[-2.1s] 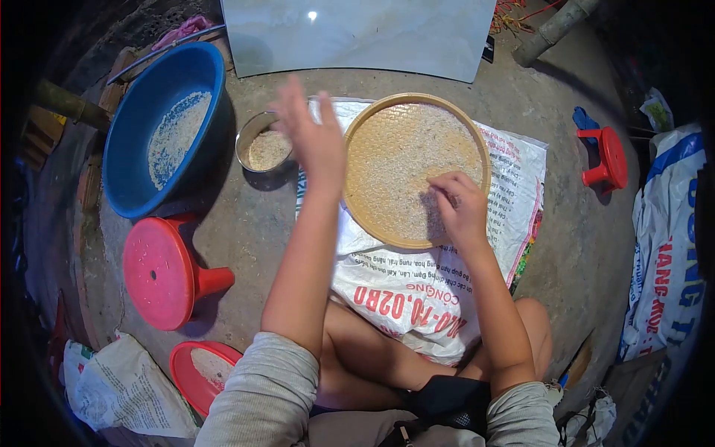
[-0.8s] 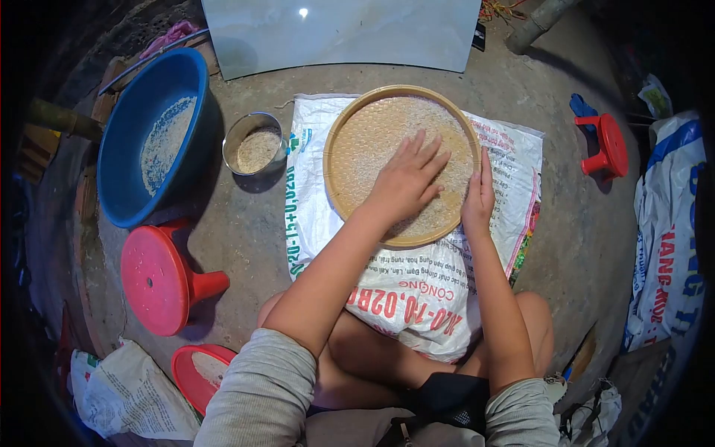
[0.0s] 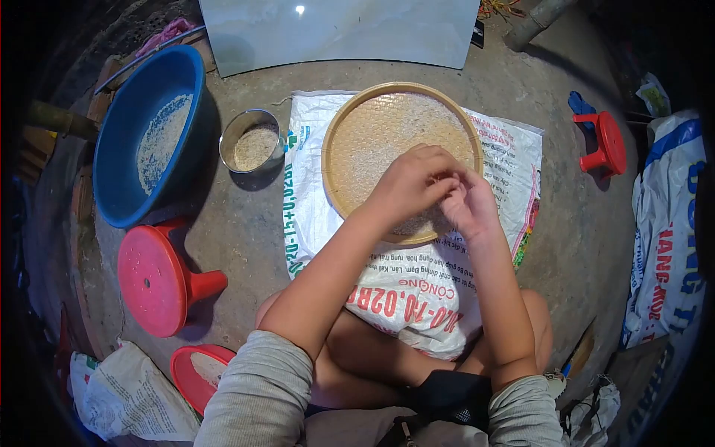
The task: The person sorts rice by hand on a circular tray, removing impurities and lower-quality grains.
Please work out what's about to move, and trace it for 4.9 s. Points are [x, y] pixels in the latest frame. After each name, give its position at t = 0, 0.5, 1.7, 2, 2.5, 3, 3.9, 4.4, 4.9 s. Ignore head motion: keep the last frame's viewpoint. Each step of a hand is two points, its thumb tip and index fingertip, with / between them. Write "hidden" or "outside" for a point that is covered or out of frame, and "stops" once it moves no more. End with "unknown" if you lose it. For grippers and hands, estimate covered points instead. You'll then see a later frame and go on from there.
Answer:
left hand: [450, 183]/[458, 170] [431, 214]/[436, 213] [353, 114]/[378, 107] [243, 103]/[261, 94] [429, 168]/[432, 127] [391, 143]/[393, 136] [416, 176]/[422, 160] [428, 148]/[428, 122] [425, 157]/[429, 147]
right hand: [460, 161]/[442, 159] [502, 163]/[488, 153] [436, 171]/[445, 139] [434, 175]/[443, 142] [435, 175]/[443, 143] [428, 122]/[417, 118] [482, 169]/[464, 152] [457, 168]/[438, 153] [473, 175]/[460, 161]

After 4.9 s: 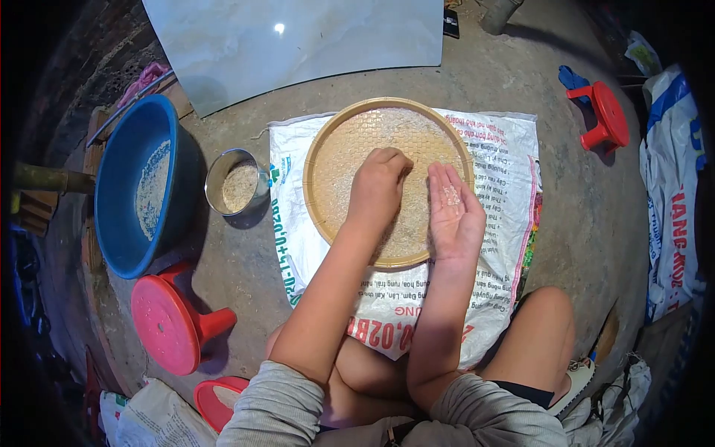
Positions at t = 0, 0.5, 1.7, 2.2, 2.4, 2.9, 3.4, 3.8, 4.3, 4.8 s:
round woven bamboo tray: [389, 182] [389, 182] [391, 182] [397, 184] [400, 209] [396, 219] stops
left hand: [407, 173]/[410, 161] [404, 163]/[406, 152] [323, 140]/[291, 121] [334, 199]/[327, 176] [348, 242]/[338, 219] [423, 196]/[422, 161] [405, 169]/[404, 147] [380, 162]/[413, 162] [269, 145]/[291, 134] [358, 145]/[353, 132]
right hand: [462, 183]/[447, 168] [436, 168]/[420, 151] [483, 145]/[488, 128] [474, 217]/[477, 191] [483, 216]/[483, 188] [467, 201]/[460, 180] [450, 205]/[436, 176] [438, 199]/[436, 186] [441, 199]/[438, 179] [436, 197]/[436, 191]

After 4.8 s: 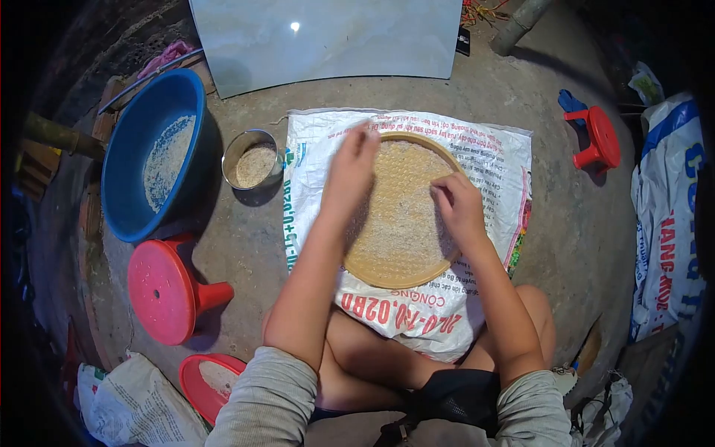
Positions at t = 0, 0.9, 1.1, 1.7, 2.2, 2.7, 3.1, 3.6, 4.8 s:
left hand: [377, 136]/[371, 125] [261, 132]/[276, 126] [226, 141]/[242, 134] [341, 126]/[364, 126] [361, 138]/[385, 145] [318, 119]/[317, 104] [406, 163]/[433, 165] [356, 143]/[377, 135] [250, 131]/[263, 125]
right hand: [438, 190]/[438, 185] [441, 191]/[440, 177] [440, 192]/[440, 185] [442, 194]/[441, 185] [426, 196]/[422, 165] [431, 196]/[431, 187] [414, 196]/[412, 182] [409, 206]/[407, 197] [422, 194]/[419, 181]

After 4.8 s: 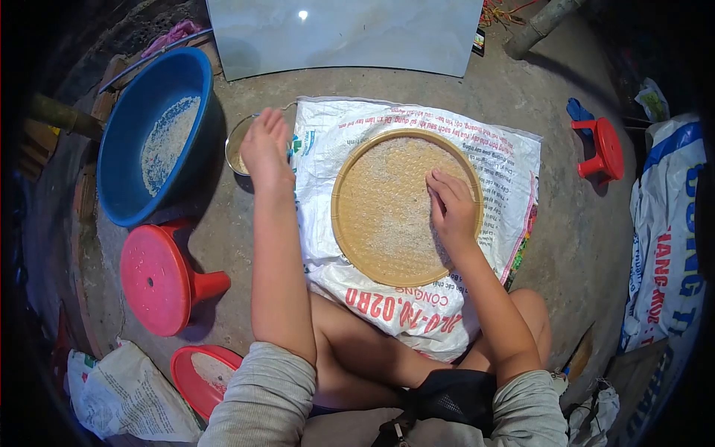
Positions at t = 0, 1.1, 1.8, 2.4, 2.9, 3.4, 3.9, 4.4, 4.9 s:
left hand: [260, 114]/[272, 110] [398, 150]/[426, 158] [473, 204]/[481, 164] [384, 148]/[403, 145] [383, 150]/[400, 147] [415, 157]/[432, 163] [401, 160]/[424, 160] [423, 170]/[445, 172] [317, 113]/[332, 106]
right hand: [433, 191]/[432, 178] [433, 195]/[430, 184] [449, 174]/[422, 168] [309, 117]/[322, 143] [442, 214]/[437, 189] [448, 216]/[450, 209] [450, 206]/[459, 186] [446, 204]/[448, 195] [437, 212]/[444, 184]

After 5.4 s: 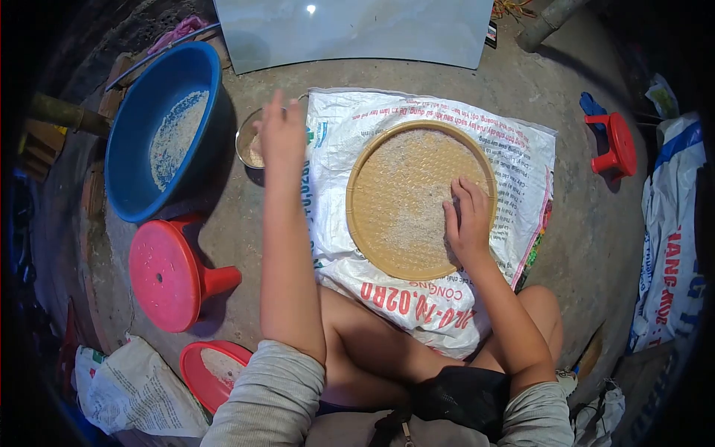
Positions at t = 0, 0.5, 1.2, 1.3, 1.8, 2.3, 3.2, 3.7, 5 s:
left hand: [286, 103]/[274, 97] [439, 162]/[459, 172] [413, 140]/[432, 145] [427, 151]/[443, 157] [397, 126]/[414, 132] [453, 170]/[468, 179] [437, 159]/[456, 167] [419, 148]/[435, 151] [292, 103]/[269, 104]
right hand: [449, 205]/[456, 183] [464, 197]/[465, 185] [449, 222]/[447, 214] [460, 211]/[455, 199] [451, 242]/[450, 224] [460, 206]/[459, 193] [453, 213]/[457, 202] [443, 226]/[446, 220] [500, 178]/[496, 164]

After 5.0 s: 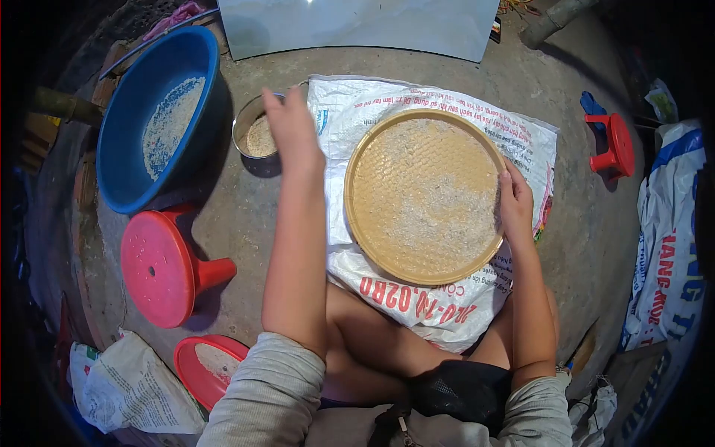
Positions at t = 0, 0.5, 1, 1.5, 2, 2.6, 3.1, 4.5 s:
round woven bamboo tray: [426, 196] [428, 210] [431, 204] [428, 208] [412, 198] stops
left hand: [294, 87]/[269, 89] [380, 137]/[379, 124] [395, 123]/[399, 115] [388, 135]/[390, 121] [381, 129]/[384, 116] [452, 213]/[466, 199] [470, 174]/[473, 168] [414, 191]/[409, 157]
right hand: [504, 172]/[500, 157] [503, 176]/[495, 164] [518, 166]/[507, 150] [507, 167]/[498, 156] [485, 171]/[480, 155] [486, 170]/[479, 155] [498, 172]/[494, 160] [453, 191]/[438, 201]

